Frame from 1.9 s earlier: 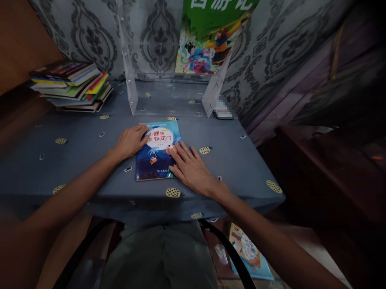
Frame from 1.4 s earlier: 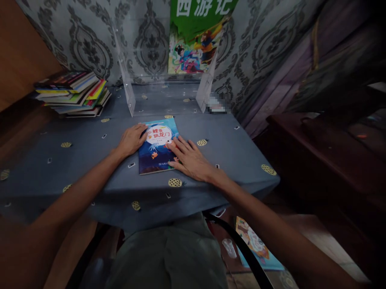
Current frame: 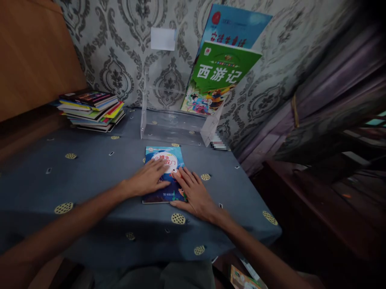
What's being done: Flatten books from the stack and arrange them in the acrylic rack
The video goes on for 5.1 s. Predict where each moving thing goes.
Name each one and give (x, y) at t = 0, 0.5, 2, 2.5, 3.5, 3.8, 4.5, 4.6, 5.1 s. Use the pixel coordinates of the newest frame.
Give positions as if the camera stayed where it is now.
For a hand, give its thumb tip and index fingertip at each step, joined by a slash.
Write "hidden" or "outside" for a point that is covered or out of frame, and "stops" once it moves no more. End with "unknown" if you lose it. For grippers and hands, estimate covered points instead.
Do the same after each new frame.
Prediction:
blue picture book with carp cover: (164, 174) (164, 174) (164, 174) (164, 173) (179, 161) (180, 164) (179, 155) (176, 150) (181, 145)
left hand: (169, 181)/(170, 166) (174, 202)/(177, 171) (173, 186)/(174, 169) (156, 155)/(152, 145) (168, 143)/(170, 145) (170, 145)/(170, 145) (169, 144)/(167, 140) (166, 142)/(164, 137) (171, 134)/(170, 130)
right hand: (170, 203)/(172, 173) (175, 200)/(175, 171) (177, 185)/(176, 170) (177, 183)/(175, 170) (198, 145)/(187, 150) (199, 147)/(193, 153) (195, 153)/(189, 154) (193, 161)/(186, 158) (198, 167)/(192, 162)

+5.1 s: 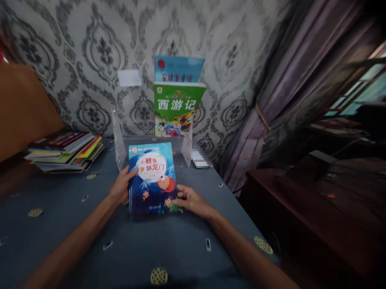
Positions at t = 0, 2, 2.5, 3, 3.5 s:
blue picture book with carp cover: (153, 178) (176, 94) (174, 104) (172, 113) (173, 114)
left hand: (142, 168)/(142, 163) (161, 92)/(159, 95) (161, 101)/(160, 100) unknown
right hand: (170, 202)/(167, 194) (187, 116)/(187, 112) (189, 122)/(187, 119) (190, 122)/(188, 117) (192, 119)/(190, 112)

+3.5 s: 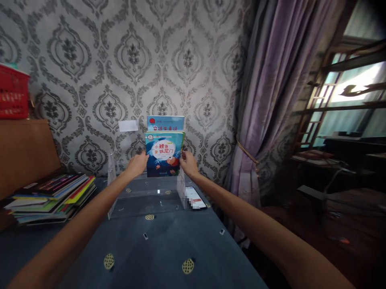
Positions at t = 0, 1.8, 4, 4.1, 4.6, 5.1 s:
left hand: (148, 156)/(145, 157) (147, 155)/(147, 154) (143, 157)/(146, 149) (143, 157)/(146, 149) (145, 157)/(144, 151) (120, 248)/(132, 240)

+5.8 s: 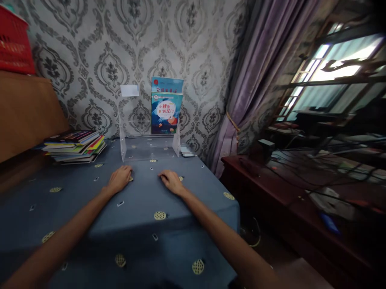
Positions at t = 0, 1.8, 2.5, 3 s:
right hand: (162, 177)/(157, 177) (183, 184)/(178, 184) stops

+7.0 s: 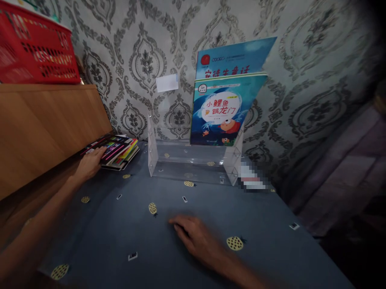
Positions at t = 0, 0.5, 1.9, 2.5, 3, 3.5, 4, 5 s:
black and magenta book: (106, 147) (105, 159) (156, 213) (174, 215) (175, 215) (176, 214) (176, 219) (179, 227)
left hand: (98, 163)/(105, 148) (99, 174)/(104, 159) (159, 229)/(166, 215) (174, 208)/(178, 201) (173, 208)/(177, 200) (159, 193)/(157, 192) (159, 193)/(160, 191) (174, 226)/(175, 210)
right hand: (175, 227)/(166, 223) (176, 227)/(166, 223) (186, 215)/(176, 210) (185, 216)/(180, 202) (188, 210)/(188, 194) (189, 206)/(189, 194) (193, 203)/(192, 200) (196, 220)/(188, 208)

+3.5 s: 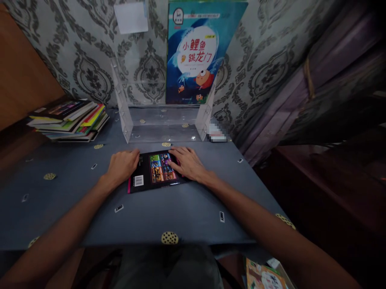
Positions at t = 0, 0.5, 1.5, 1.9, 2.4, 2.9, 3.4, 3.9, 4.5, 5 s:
black and magenta book: (157, 169) (157, 173) (161, 178) (161, 177) (163, 173) (164, 157) (175, 173) (178, 176) stops
left hand: (138, 155)/(137, 155) (139, 155)/(140, 154) (156, 177)/(156, 166) (167, 202)/(168, 175) (166, 190)/(169, 188) (147, 141)/(148, 151) (161, 159)/(157, 166) (162, 166)/(154, 172) (159, 165)/(163, 159) (160, 165)/(162, 160)
right hand: (168, 161)/(167, 152) (171, 158)/(170, 156) (174, 169)/(167, 162) (177, 163)/(170, 161) (182, 157)/(175, 164) (201, 144)/(185, 151) (191, 144)/(191, 155) (187, 150)/(189, 144) (161, 166)/(157, 153) (173, 161)/(169, 149)

